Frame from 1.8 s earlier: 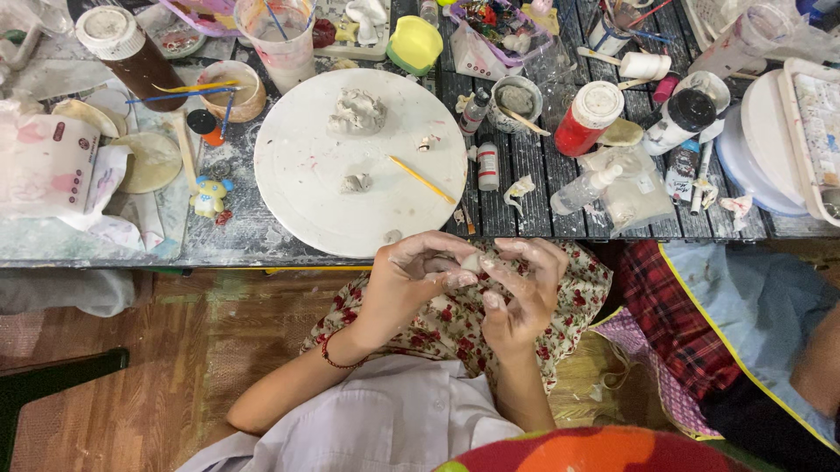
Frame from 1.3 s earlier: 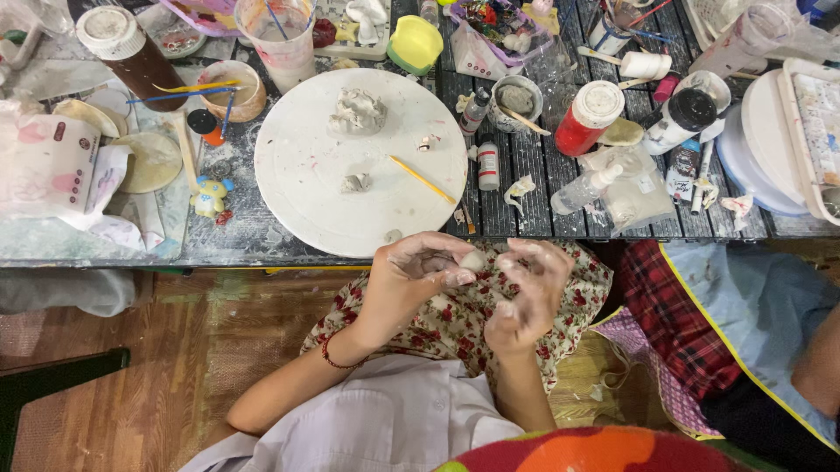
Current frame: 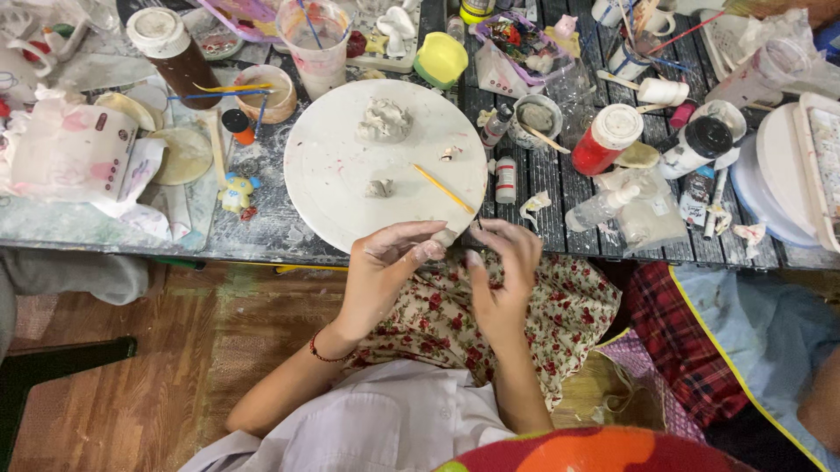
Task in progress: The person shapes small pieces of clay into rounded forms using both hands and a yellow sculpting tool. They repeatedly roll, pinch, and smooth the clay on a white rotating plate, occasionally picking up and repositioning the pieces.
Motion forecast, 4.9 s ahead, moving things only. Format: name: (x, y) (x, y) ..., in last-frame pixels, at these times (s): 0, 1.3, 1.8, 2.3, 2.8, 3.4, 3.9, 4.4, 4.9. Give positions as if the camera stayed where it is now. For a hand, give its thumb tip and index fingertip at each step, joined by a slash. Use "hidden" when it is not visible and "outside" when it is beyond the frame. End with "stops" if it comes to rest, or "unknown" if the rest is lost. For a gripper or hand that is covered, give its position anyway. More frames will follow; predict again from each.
small rounded gray clay piece: (444, 237) hidden (419, 214) stops
yellow sculpting tool: (442, 189) (437, 194) (449, 221) (451, 233) (465, 245) (455, 252) (456, 247) (457, 251) (462, 252)
left hand: (432, 247)/(439, 223) (401, 225)/(401, 204) (382, 254)/(375, 221) (399, 258)/(390, 228) (403, 256)/(392, 224) (404, 254)/(393, 224) (405, 252)/(395, 223) (408, 261)/(401, 232) (415, 264)/(413, 248)
right hand: (472, 256)/(476, 234) (449, 212)/(460, 205) (457, 245)/(462, 237) (484, 238)/(468, 237) (466, 245)/(469, 244) (451, 248)/(462, 252) (451, 244)/(459, 248) (456, 242)/(465, 251) (468, 240)/(468, 254)

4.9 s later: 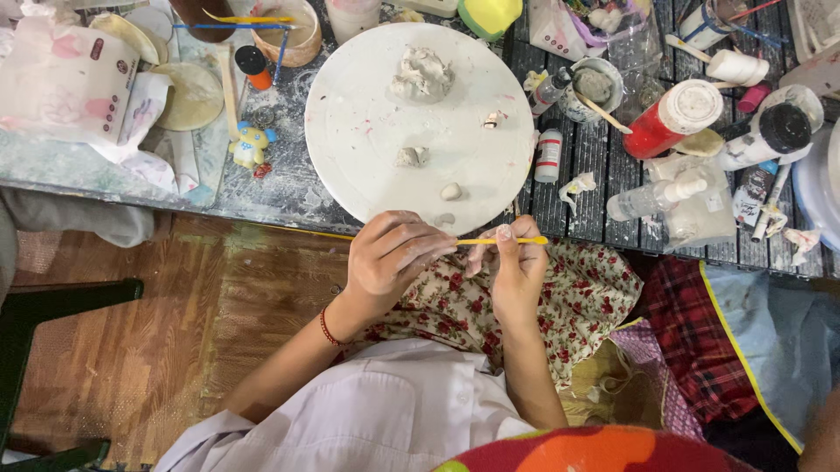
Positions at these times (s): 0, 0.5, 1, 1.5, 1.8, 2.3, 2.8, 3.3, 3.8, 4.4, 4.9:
yellow sculpting tool: (497, 241) (510, 186) (500, 177) stops
small clear spray bottle: (654, 198) (654, 198) (661, 197) (608, 247) (578, 302) (605, 309) (606, 322) (631, 315) (657, 207) (671, 225) (671, 225)
tiny gray clay bit: hidden hidden hidden (575, 223) (568, 238) (575, 231) (578, 236) (570, 242) (568, 253) (576, 286) (562, 325)
left hand: (445, 252)/(447, 236) (432, 231)/(438, 217) (486, 252)/(489, 241) (559, 226)/(573, 215) (557, 238)/(564, 232) (560, 232)/(575, 223) (563, 238)/(578, 230) (558, 241)/(567, 238) (556, 249)/(563, 250) (565, 280)/(564, 290) (555, 326)/(557, 315)
right hand: (505, 228)/(501, 242) (505, 192)/(509, 178) (634, 198)/(727, 216) (582, 250)/(674, 226) (568, 311)/(630, 240) (570, 299)/(635, 284) (571, 308)/(639, 297) (601, 297)/(681, 298) (621, 197)/(705, 196) (561, 298)/(592, 293) (554, 330)/(575, 330)

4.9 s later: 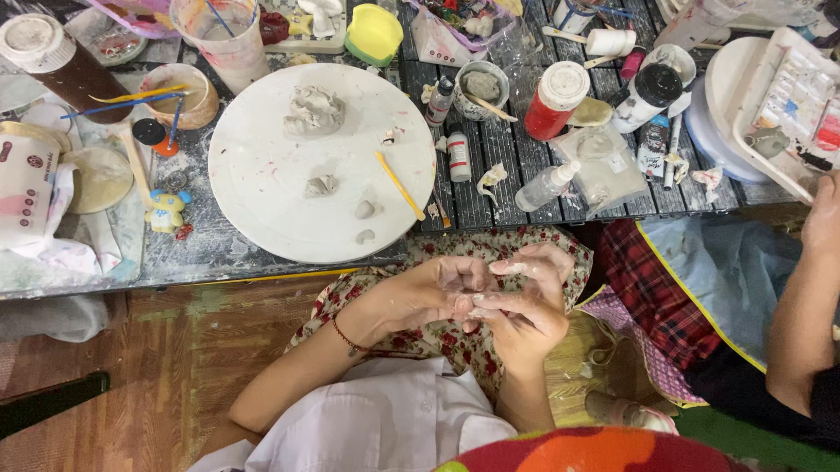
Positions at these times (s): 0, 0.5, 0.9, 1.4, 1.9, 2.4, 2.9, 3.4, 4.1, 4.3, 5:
tiny gray clay bit: (472, 300) (486, 293) (488, 289) (479, 257) (484, 236) (487, 237) (485, 249) (479, 242) (477, 237) (477, 238) (468, 246)
left hand: (465, 303)/(472, 293) (467, 282)/(491, 284) (476, 290)/(485, 287) (463, 258)/(476, 256) (469, 239)/(485, 236) (470, 242)/(482, 237) (472, 250)/(480, 249) (469, 239)/(479, 242) (463, 237)/(476, 241) (467, 239)/(480, 238) (458, 239)/(471, 243)
right hand: (464, 307)/(479, 301) (482, 293)/(493, 292) (483, 292)/(497, 290) (499, 277)/(510, 273) (499, 253)/(514, 248) (492, 247)/(502, 238) (493, 262)/(499, 247) (485, 262)/(494, 239) (477, 256)/(487, 228) (477, 255)/(486, 228) (467, 258)/(478, 230)

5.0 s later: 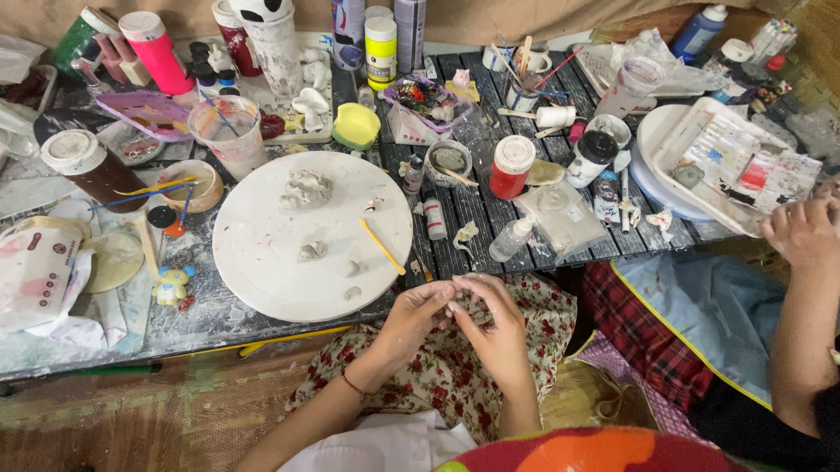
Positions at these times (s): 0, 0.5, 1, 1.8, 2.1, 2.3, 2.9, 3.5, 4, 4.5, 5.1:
tiny gray clay bit: (453, 296) (455, 305) (454, 308) (462, 302) (463, 302) (465, 300) (468, 291) (514, 197) (512, 198) (507, 246) (477, 225)
left hand: (445, 292)/(457, 295) (453, 304)/(460, 307) (453, 305)/(462, 309) (451, 296)/(467, 288) (453, 298)/(467, 286) (453, 298)/(464, 283) (452, 288)/(460, 266) (487, 193)/(493, 156) (496, 215)/(499, 180) (498, 255)/(496, 217) (464, 235)/(469, 222)
right hand: (453, 307)/(459, 280) (457, 313)/(463, 289) (456, 320)/(463, 297) (476, 309)/(481, 303) (476, 308)/(480, 302) (477, 301)/(479, 293) (478, 295)/(482, 290) (523, 206)/(528, 198) (530, 206)/(528, 206) (527, 243)/(523, 245) (488, 230)/(492, 222)

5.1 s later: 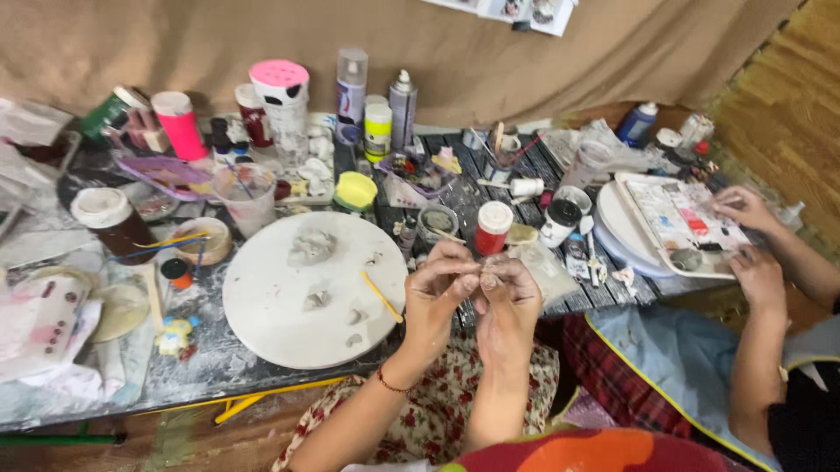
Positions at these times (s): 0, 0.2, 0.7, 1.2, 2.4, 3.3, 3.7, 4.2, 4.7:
tiny gray clay bit: (482, 273) (484, 268) (479, 282) (488, 295) (488, 289) (502, 301) (494, 291) (496, 305) (496, 295)
left hand: (472, 280)/(476, 269) (474, 277)/(476, 267) (466, 299)/(470, 271) (469, 307)/(475, 291) (476, 293)/(479, 289) (491, 308)/(493, 305) (485, 299)/(488, 297) stops
right hand: (490, 277)/(493, 271) (491, 273)/(492, 266) (480, 288)/(488, 274) (481, 300)/(496, 273) (487, 303)/(499, 282) (500, 309)/(511, 293) (494, 296)/(501, 280) (498, 309)/(516, 290) (498, 299)/(509, 290)

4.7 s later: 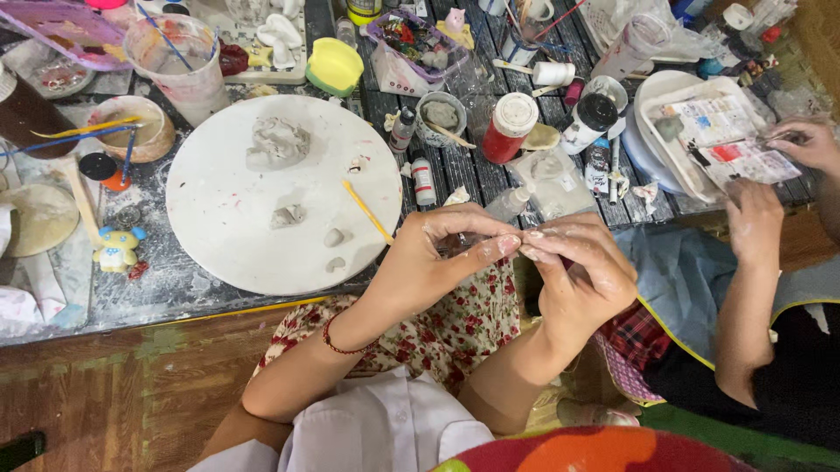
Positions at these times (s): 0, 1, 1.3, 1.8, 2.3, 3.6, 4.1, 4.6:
tiny gray clay bit: (521, 239) (517, 228) (515, 229) (512, 241) (511, 236) (490, 229) (473, 208) (466, 208)
left hand: (504, 248)/(514, 238) (497, 235)/(507, 225) (496, 235)/(511, 233) (496, 249)/(505, 236) (496, 242)/(500, 231) (475, 236)/(481, 223) (455, 220)/(463, 207) (446, 222)/(457, 209)
right hand: (522, 241)/(540, 233) (516, 231)/(537, 220) (517, 231)/(535, 223) (509, 247)/(530, 238) (512, 245)/(529, 234) (494, 233)/(505, 221) (476, 219)/(488, 207) (473, 216)/(483, 210)

